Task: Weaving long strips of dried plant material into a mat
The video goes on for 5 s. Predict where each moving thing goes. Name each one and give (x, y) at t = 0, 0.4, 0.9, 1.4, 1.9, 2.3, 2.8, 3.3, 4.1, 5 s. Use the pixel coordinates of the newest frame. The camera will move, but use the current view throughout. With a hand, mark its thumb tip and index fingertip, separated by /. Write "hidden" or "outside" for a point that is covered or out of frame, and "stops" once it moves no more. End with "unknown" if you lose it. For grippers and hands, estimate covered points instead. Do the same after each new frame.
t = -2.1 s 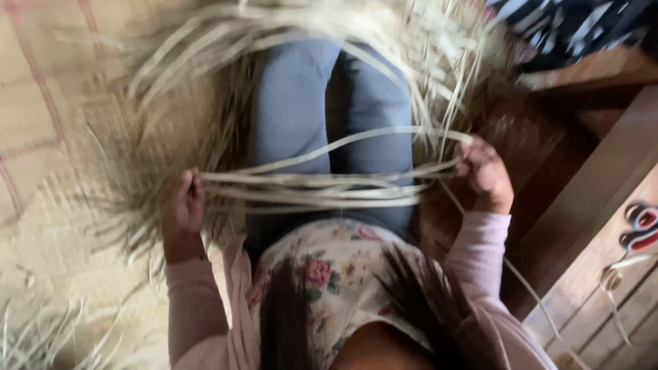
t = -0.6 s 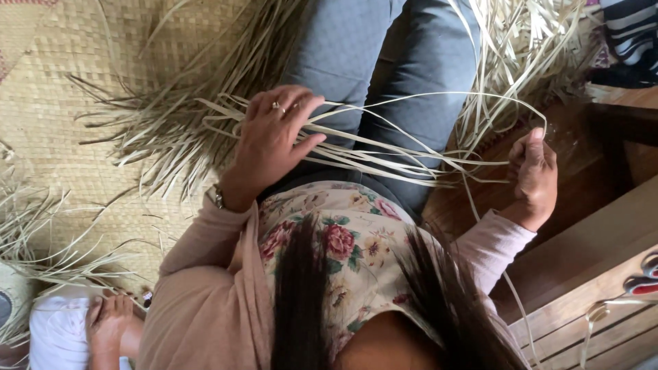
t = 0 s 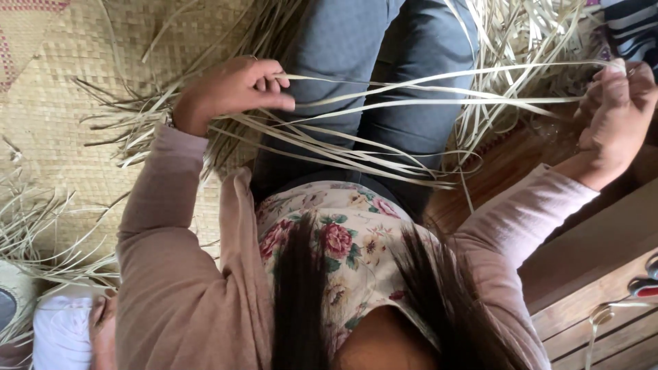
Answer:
small bunch of dried strips: (437, 89) (445, 85) (427, 87) (415, 84) (405, 82) (403, 72) (402, 70) (401, 68) (397, 55) (392, 46)
left hand: (290, 108)/(283, 91) (288, 107)/(282, 107) (261, 77)/(266, 92) (256, 69)/(271, 66) (250, 65)/(254, 57) (242, 59)/(247, 51) (240, 59)/(242, 47) (239, 52)/(242, 40) (223, 17)/(213, 6) outside
right hand: (618, 63)/(614, 81) (620, 50)/(605, 70) (604, 79)/(598, 95) (573, 82)/(584, 108) (579, 79)/(578, 109) (582, 74)/(575, 101) (596, 73)/(573, 101) (625, 78)/(586, 99) (599, 81)/(580, 101) (569, 82)/(582, 86)

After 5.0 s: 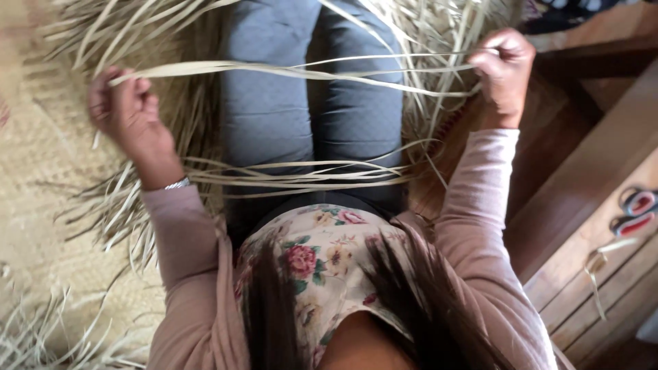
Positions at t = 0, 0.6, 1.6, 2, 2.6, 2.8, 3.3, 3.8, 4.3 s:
small bunch of dried strips: (298, 71) (306, 59) (266, 96) (273, 122) (299, 88) (299, 105) (313, 127) (311, 119) (309, 142)
left hand: (129, 77)/(110, 74) (119, 74)/(105, 74) (129, 78)/(125, 77) (239, 103)/(238, 89) (113, 87)/(95, 84) (122, 98)/(111, 97) (156, 148)/(153, 127) (146, 153)/(144, 145) (152, 171)/(155, 158)
right hand: (474, 52)/(486, 53) (488, 56)/(489, 57) (361, 69)/(347, 35) (255, 150)/(246, 135) (447, 86)/(439, 94) (453, 103)/(441, 109) (449, 112)/(442, 114) (458, 98)/(452, 98) (448, 121)/(447, 114)

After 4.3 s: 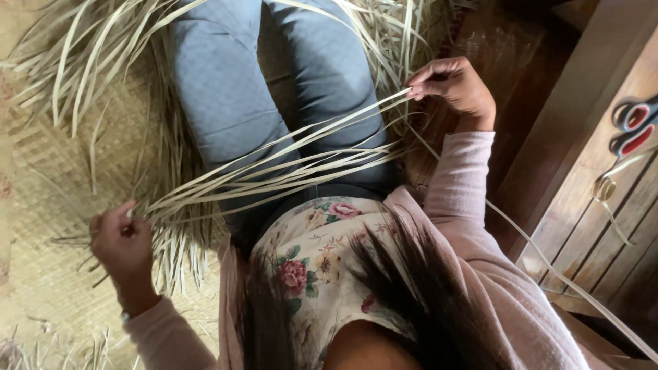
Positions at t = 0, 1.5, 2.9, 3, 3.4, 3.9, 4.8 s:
small bunch of dried strips: (276, 151) (341, 112) (285, 85) (286, 60) (274, 60) (252, 104) (250, 157)
left hand: (134, 219)/(133, 206) (350, 113)/(345, 112) (216, 109)/(133, 61) (203, 108)/(65, 75) (204, 72)/(204, 63) (90, 148)/(84, 130) (135, 184)/(135, 197)
right hand: (414, 89)/(411, 82) (421, 115)/(415, 93) (307, 92)/(307, 86) (317, 79)/(330, 81) (295, 93)/(305, 90) (333, 87)/(353, 75) (378, 116)/(401, 120)

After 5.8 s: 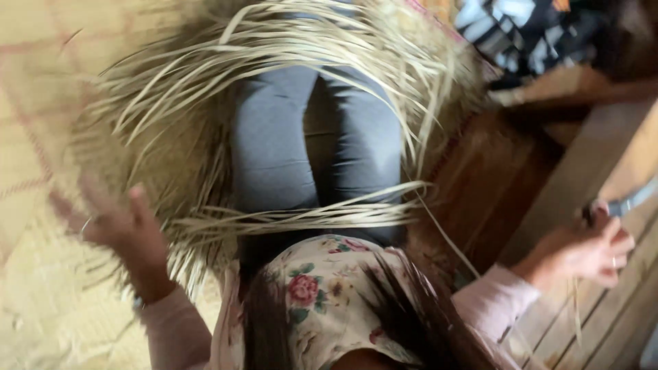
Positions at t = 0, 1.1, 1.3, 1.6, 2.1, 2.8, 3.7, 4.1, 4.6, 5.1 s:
scissors with red and black handles: (612, 209) (61, 321) (80, 329) (91, 308) (108, 272) (133, 221) stops
long dried strip: hidden hidden hidden hidden hidden hidden (160, 61) (99, 29) outside (216, 2)
left hand: (131, 189)/(78, 172) (78, 333)/(67, 340) (84, 346)/(64, 356) (64, 334)/(19, 356) (283, 89)/(292, 72) (211, 35)/(207, 27) (132, 56)/(140, 55) (116, 42)/(121, 18) (166, 40)/(187, 14) outside

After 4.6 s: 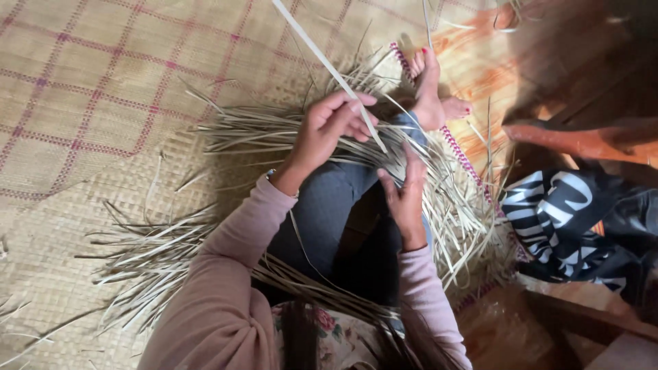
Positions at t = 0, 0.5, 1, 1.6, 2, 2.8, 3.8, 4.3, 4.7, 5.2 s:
long dried strip: (329, 67) (364, 98) hidden hidden hidden hidden hidden hidden hidden hidden
long dried strip: hidden hidden hidden hidden hidden hidden (392, 70) (427, 93) (475, 119) (556, 163)
left hand: (354, 104)/(371, 98) (277, 61)/(281, 45) (388, 155)/(392, 152) (380, 161)/(389, 142) (382, 133)/(388, 120) (373, 82)/(371, 77) (409, 94)/(410, 96) (385, 57)/(389, 57) unknown
right hand: (377, 172)/(403, 143) (424, 151)/(430, 148) (416, 166)/(434, 152) (407, 120)/(442, 97) (401, 110)/(401, 112) (403, 104)/(406, 97) (404, 116)/(404, 107) (506, 185)/(513, 182) (517, 185)/(521, 183) (538, 170)/(541, 172)

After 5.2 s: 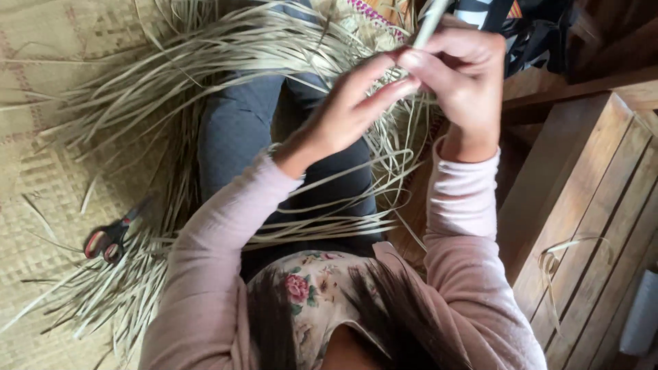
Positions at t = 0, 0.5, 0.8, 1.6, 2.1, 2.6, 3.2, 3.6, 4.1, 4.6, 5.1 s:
long dried strip: (430, 26) (357, 121) (347, 86) (291, 85) (321, 48) (317, 93) (247, 57) (249, 104) (271, 107) (291, 125) (395, 133)
left hand: (397, 81)/(402, 47) (386, 69)/(384, 85) (365, 70)/(368, 79) (341, 93)/(352, 89) (363, 83)/(376, 86) (131, 110)/(137, 102) (235, 29)/(250, 23) outside/(157, 1) (115, 17)/(142, 7) (120, 24)/outside (135, 35)/(152, 10)
right hand: (413, 47)/(417, 48) (383, 158)/(393, 142) (333, 234)/(341, 209) unknown

